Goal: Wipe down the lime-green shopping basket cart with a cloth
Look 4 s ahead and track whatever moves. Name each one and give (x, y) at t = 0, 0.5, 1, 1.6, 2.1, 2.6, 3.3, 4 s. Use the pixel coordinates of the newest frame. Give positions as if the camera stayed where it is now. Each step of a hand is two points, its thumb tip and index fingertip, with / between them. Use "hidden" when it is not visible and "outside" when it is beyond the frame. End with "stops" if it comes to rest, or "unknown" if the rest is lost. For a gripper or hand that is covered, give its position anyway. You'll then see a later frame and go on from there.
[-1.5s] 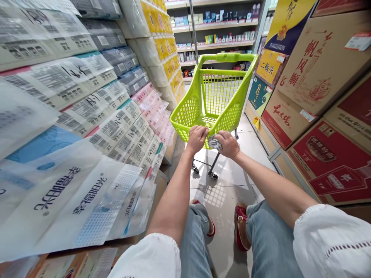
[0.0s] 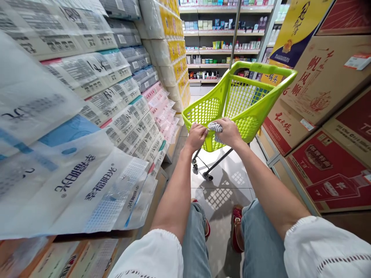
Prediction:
lime-green shopping cart: (232, 110) (241, 116) (243, 113) (243, 111) (244, 111) (247, 115) stops
grey-and-white striped cloth: (216, 129) (216, 129) (211, 132) (214, 128) (226, 125) (219, 133) (211, 130) (210, 129)
left hand: (210, 131)/(208, 136) (206, 134)/(210, 136) (208, 133)/(212, 133) (212, 129)/(214, 130) (210, 125)/(210, 131) (208, 126)/(209, 127) (204, 139)/(205, 141) (203, 138)/(204, 141)
right hand: (218, 130)/(214, 124) (222, 131)/(217, 124) (214, 133)/(210, 125) (219, 131)/(216, 122) (228, 129)/(228, 121) (223, 135)/(219, 130) (216, 133)/(212, 127) (213, 132)/(209, 126)

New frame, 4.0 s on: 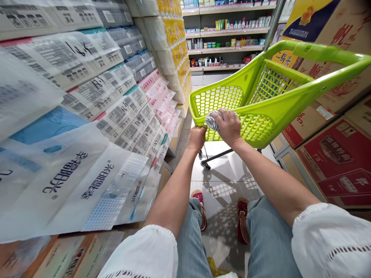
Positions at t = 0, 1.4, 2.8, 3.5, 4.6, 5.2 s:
lime-green shopping cart: (254, 104) (249, 104) (244, 104) (243, 102) stops
grey-and-white striped cloth: (213, 120) (212, 134) (208, 123) (213, 112) (210, 135) (213, 117)
right hand: (217, 123)/(212, 117) (218, 134)/(212, 130) (212, 125)/(208, 118) (216, 116)/(213, 106) (215, 135)/(210, 132) (217, 119)/(213, 112)

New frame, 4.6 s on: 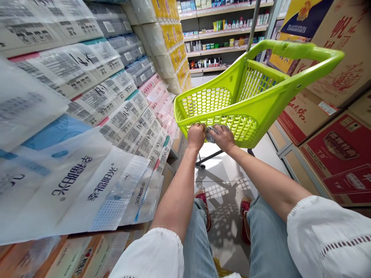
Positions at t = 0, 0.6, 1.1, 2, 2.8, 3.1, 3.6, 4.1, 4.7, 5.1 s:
lime-green shopping cart: (239, 102) (239, 101) (238, 102) (237, 102) (233, 102) (232, 101) (233, 101) (232, 100) (230, 101) (228, 102)
grey-and-white striped cloth: (210, 135) (211, 118) (218, 133) (219, 138) (217, 141) (220, 122) (229, 116) (228, 144) (226, 124) (224, 131)
left hand: (203, 128)/(204, 129) (204, 128)/(204, 130) (214, 129)/(214, 129) (214, 125)/(214, 128) (213, 125)/(213, 128) (212, 126)/(212, 128) (223, 124)/(222, 127) (223, 122)/(221, 124) (219, 124)/(219, 124) (218, 122)/(217, 124)
right hand: (214, 135)/(210, 132) (216, 120)/(212, 113) (221, 132)/(216, 127) (223, 137)/(218, 135) (220, 140)/(216, 138) (225, 122)/(220, 117) (233, 118)/(228, 111) (231, 142)/(225, 140) (230, 125)/(226, 121) (226, 131)/(223, 129)

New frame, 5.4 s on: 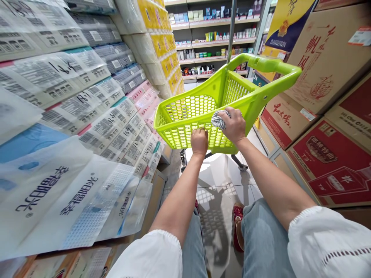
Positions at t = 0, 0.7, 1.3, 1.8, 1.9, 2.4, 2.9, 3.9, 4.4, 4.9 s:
grey-and-white striped cloth: (219, 120) (221, 139) (227, 115) (221, 136) (221, 131) (220, 121) (228, 117) (214, 123) (212, 125) (217, 107)
left hand: (206, 131)/(205, 131) (216, 129)/(217, 129) (217, 129)/(217, 128) (216, 129)/(216, 129) (215, 130)/(216, 129) (212, 108)/(212, 109) (209, 108)/(207, 115) stops
right hand: (222, 121)/(218, 115) (223, 139)/(219, 137) (231, 118)/(228, 110) (224, 137)/(220, 133) (226, 129)/(221, 126) (225, 122)/(220, 117) (229, 117)/(226, 113) (218, 122)/(215, 120) (215, 122)/(210, 120) (224, 107)/(222, 98)

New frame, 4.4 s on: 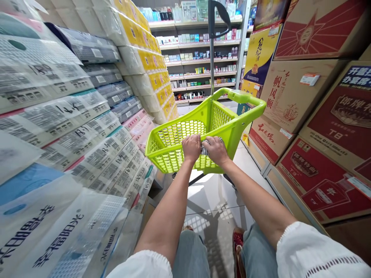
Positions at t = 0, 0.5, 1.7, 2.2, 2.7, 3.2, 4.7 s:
lime-green shopping cart: (201, 134) (201, 135) (200, 137) (196, 138) (199, 139) (193, 140) (192, 142)
grey-and-white striped cloth: (204, 149) (207, 134) (215, 130) (219, 125) (241, 120) (220, 134) (217, 154)
left hand: (200, 136)/(200, 141) (200, 138)/(201, 142) (200, 139)/(200, 145) (217, 130)/(220, 131) (226, 126)/(226, 134) (216, 133)/(217, 137) (216, 129)/(217, 132)
right hand: (207, 147)/(202, 145) (214, 135)/(211, 127) (221, 131)/(218, 125) (225, 128)/(221, 121) (247, 120)/(242, 115) (227, 135)/(223, 127) (222, 151)/(218, 146)

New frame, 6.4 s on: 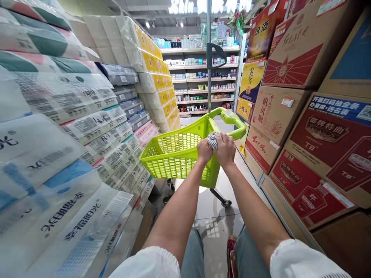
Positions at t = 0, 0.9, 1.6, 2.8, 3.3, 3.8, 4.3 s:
lime-green shopping cart: (190, 148) (190, 149) (188, 148) (181, 146) (180, 146) stops
grey-and-white striped cloth: (212, 141) (229, 135) (220, 138) (214, 144) (215, 141) (220, 134) (219, 135)
right hand: (216, 143)/(215, 134) (229, 137)/(228, 129) (221, 139)/(222, 133) (220, 149)/(213, 138) (222, 142)/(217, 132) (219, 140)/(220, 128) (218, 136)/(217, 131)

